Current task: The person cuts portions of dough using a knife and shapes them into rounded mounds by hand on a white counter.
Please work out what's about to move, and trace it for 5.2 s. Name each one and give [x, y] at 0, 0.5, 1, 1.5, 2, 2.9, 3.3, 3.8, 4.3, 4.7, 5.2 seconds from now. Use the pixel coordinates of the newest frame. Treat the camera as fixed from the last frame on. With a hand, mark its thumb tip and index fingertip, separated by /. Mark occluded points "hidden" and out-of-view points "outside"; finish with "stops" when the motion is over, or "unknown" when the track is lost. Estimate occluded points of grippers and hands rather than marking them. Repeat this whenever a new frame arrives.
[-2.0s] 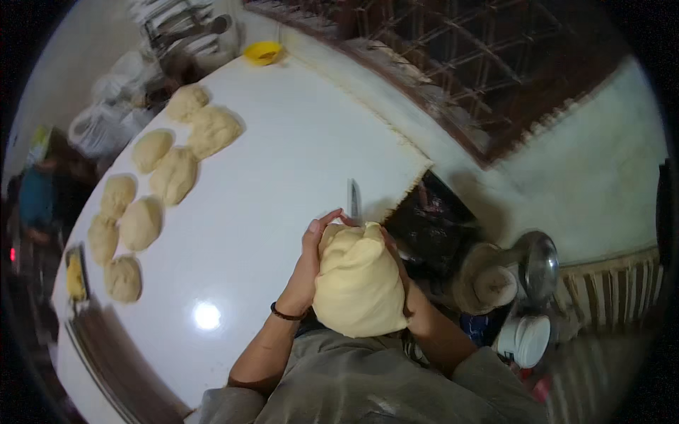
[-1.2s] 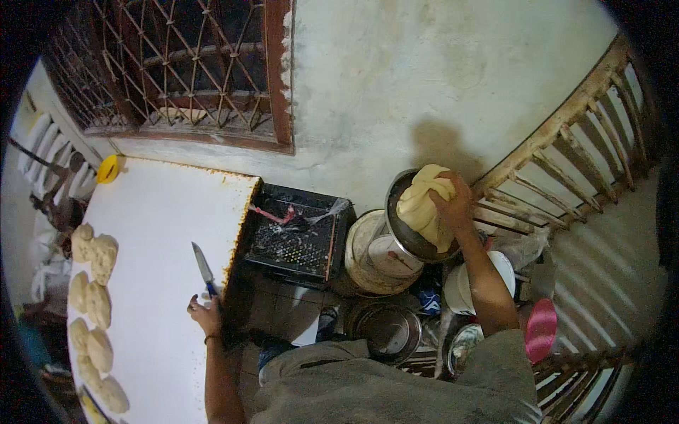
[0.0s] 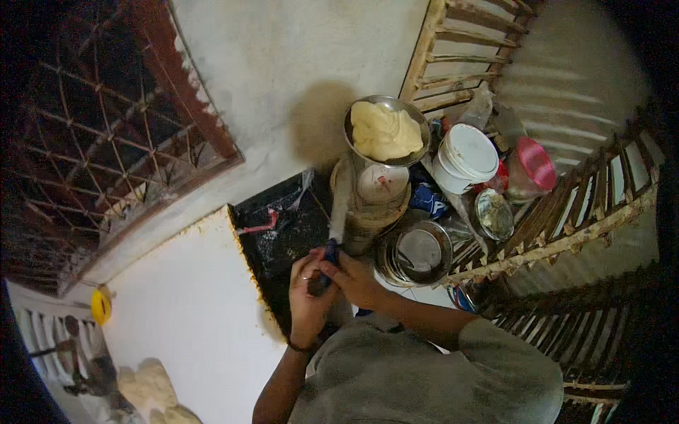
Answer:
large pale dough mound: [384, 131] [384, 131] [398, 132] [410, 134] [402, 129] [384, 132] [384, 132] [384, 132] [384, 132] [399, 127] [388, 133]
blue-handled knife: [335, 233] [423, 158] [411, 137] [395, 131] [396, 140] [362, 246] [370, 293] [410, 271] [404, 174] [390, 133] [353, 171]
small cut dough piece: hidden hidden [396, 96] [416, 97] [408, 76] [175, 256] [232, 353] [235, 345] stops
small cut dough piece: hidden hidden hidden hidden hidden hidden hidden hidden hidden [386, 126] [384, 90]
left hand: [333, 279]/[318, 259] [388, 148]/[355, 98] [387, 114]/[380, 103] [399, 110]/[394, 100] [406, 90]/[399, 83] [167, 278]/[148, 263] [243, 348]/[217, 344] [239, 325]/[218, 314] [373, 149]/[367, 129] [383, 126]/[387, 120] [389, 93]/[385, 85]
right hand: [325, 266]/[320, 254] [422, 182]/[424, 180] [411, 150]/[402, 167] [391, 137]/[389, 152] [389, 142]/[382, 162] [359, 261]/[360, 274] [371, 301]/[375, 311] [415, 281]/[410, 294] [406, 191]/[396, 203] [387, 152]/[379, 169] [349, 173]/[342, 192]

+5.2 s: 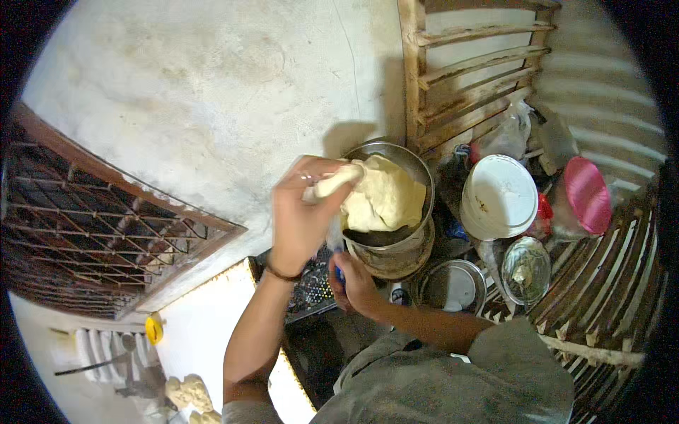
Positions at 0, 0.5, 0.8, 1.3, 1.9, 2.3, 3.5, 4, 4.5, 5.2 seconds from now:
large pale dough mound: [382, 196] [382, 196] [382, 196] [382, 196] [382, 196] [382, 196] [403, 195] [385, 196] stops
blue-handled knife: [337, 254] [354, 353] [363, 386] [364, 390] [378, 376] [420, 300] [383, 207] [331, 318] [351, 382] [369, 370]
small cut dough piece: [337, 181] [218, 338] hidden hidden hidden hidden hidden hidden hidden hidden
small cut dough piece: hidden hidden hidden hidden hidden hidden [392, 166] [165, 289] [261, 359] hidden
left hand: [345, 186]/[339, 173] [224, 339]/[220, 337] [263, 361]/[244, 360] [268, 369]/[252, 363] [260, 366]/[230, 352] [365, 233]/[366, 211] [386, 170]/[393, 155] [154, 300]/[138, 291] [262, 364]/[249, 355] [265, 361]/[247, 353]
right hand: [337, 253]/[332, 271] [372, 335]/[371, 345] [389, 368]/[388, 374] [392, 371]/[392, 377] [400, 355]/[397, 362] [437, 282]/[421, 291] [380, 219]/[368, 243] [353, 308]/[347, 320] [375, 363]/[375, 371] [389, 351]/[386, 358]

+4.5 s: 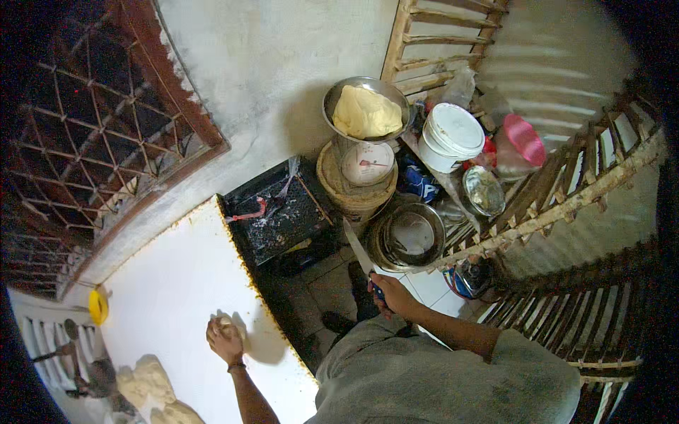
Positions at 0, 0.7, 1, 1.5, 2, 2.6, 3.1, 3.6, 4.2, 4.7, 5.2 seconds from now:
large pale dough mound: [367, 112] [367, 112] [367, 112] [367, 112] [361, 112] [355, 112] [354, 114] [413, 84] [412, 57] [286, 371] outside
blue-handled knife: [366, 265] [382, 244] [346, 224] [292, 205] [291, 203] [289, 202] [289, 202] [289, 202] [289, 202] hidden hidden
small cut dough piece: [230, 329] [229, 327] [235, 349] outside outside stops
left hand: [226, 328]/[209, 321] [230, 323]/[207, 318] [247, 349]/[227, 349] outside outside [293, 328]/[284, 326] [315, 118]/[310, 114] [322, 130]/[313, 125] [335, 91]/[336, 83] [263, 414]/[253, 380] outside
right hand: [367, 273]/[366, 290] [378, 257]/[373, 272] [353, 246]/[355, 249] [312, 215]/[305, 203] [340, 228]/[331, 220] [336, 115]/[334, 90] [345, 102]/[339, 92] [402, 72]/[400, 70] [396, 86]/[395, 70] [318, 343]/[280, 354] [241, 308]/[241, 306]

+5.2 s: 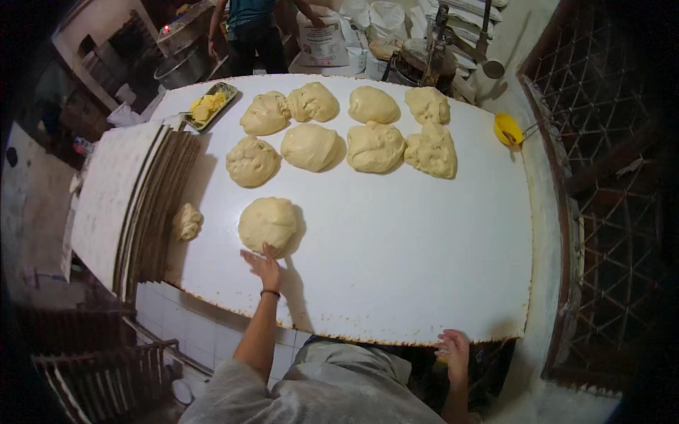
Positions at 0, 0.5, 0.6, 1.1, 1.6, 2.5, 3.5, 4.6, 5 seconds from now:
round pale dough mound: [426, 106] [426, 106] [426, 106] [426, 106] [432, 110] [501, 224] [427, 314] [407, 339] [421, 296]
left hand: [268, 247]/[249, 250] [379, 250]/[365, 240] [377, 250]/[364, 240] [375, 251]/[364, 243] [375, 253]/[361, 244] [498, 233]/[486, 200] [413, 329]/[416, 301] [366, 367]/[376, 356] [426, 275]/[422, 254]
right hand: [447, 339]/[446, 335] [456, 148]/[452, 147] [446, 135]/[446, 135] [454, 144]/[456, 144] [429, 134]/[420, 117] [534, 191]/[535, 145] [430, 312]/[441, 292] [402, 375]/[406, 359] [442, 276]/[456, 259]

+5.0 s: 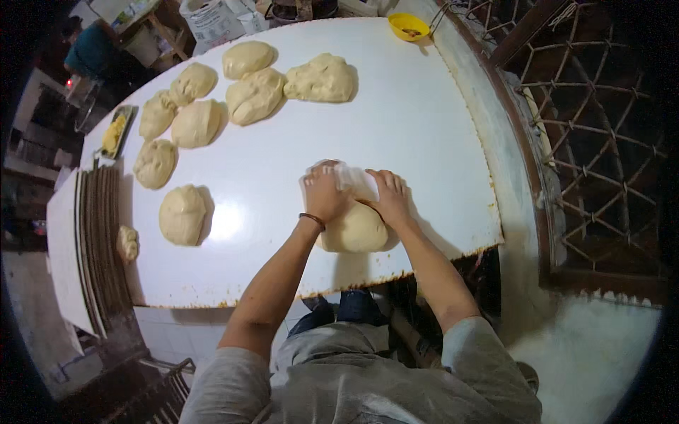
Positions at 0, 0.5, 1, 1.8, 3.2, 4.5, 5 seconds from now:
round pale dough mound: [353, 225] [348, 208] [382, 152] [351, 193] [360, 208] [346, 221] [356, 142]
left hand: [348, 200]/[335, 178] [345, 180]/[341, 179] [321, 244]/[314, 208] [326, 170]/[332, 171] [324, 176]/[345, 173] [310, 203]/[325, 196] [326, 120]/[332, 120]
right hand: [373, 195]/[381, 171] [355, 197]/[356, 191] [375, 227]/[382, 210] [374, 173]/[360, 170] [381, 166]/[355, 165] [383, 202]/[368, 195] [367, 104]/[353, 114]

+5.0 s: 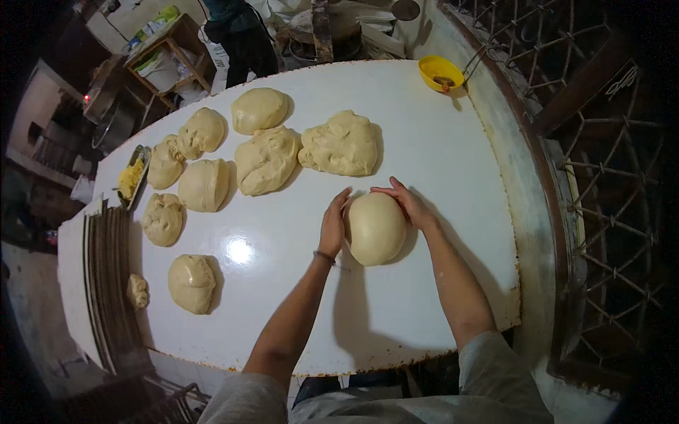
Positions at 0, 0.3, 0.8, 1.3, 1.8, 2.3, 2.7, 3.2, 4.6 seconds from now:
round pale dough mound: [376, 228] [379, 259] [352, 347] [371, 273] [369, 260] [353, 357] [373, 315] [374, 259] [372, 253]
left hand: [343, 203]/[351, 198] [356, 234]/[363, 232] [342, 339]/[343, 321] [333, 267]/[349, 256] [347, 225]/[362, 231] [334, 342]/[340, 326] [334, 298]/[350, 286] [345, 213]/[363, 216] [323, 235]/[340, 228]
right hand: [390, 184]/[374, 189] [390, 228]/[385, 228] [354, 332]/[355, 319] [390, 234]/[367, 238] [383, 221]/[369, 231] [354, 335]/[356, 324] [405, 292]/[383, 282] [387, 219]/[371, 223] [376, 198]/[362, 212]

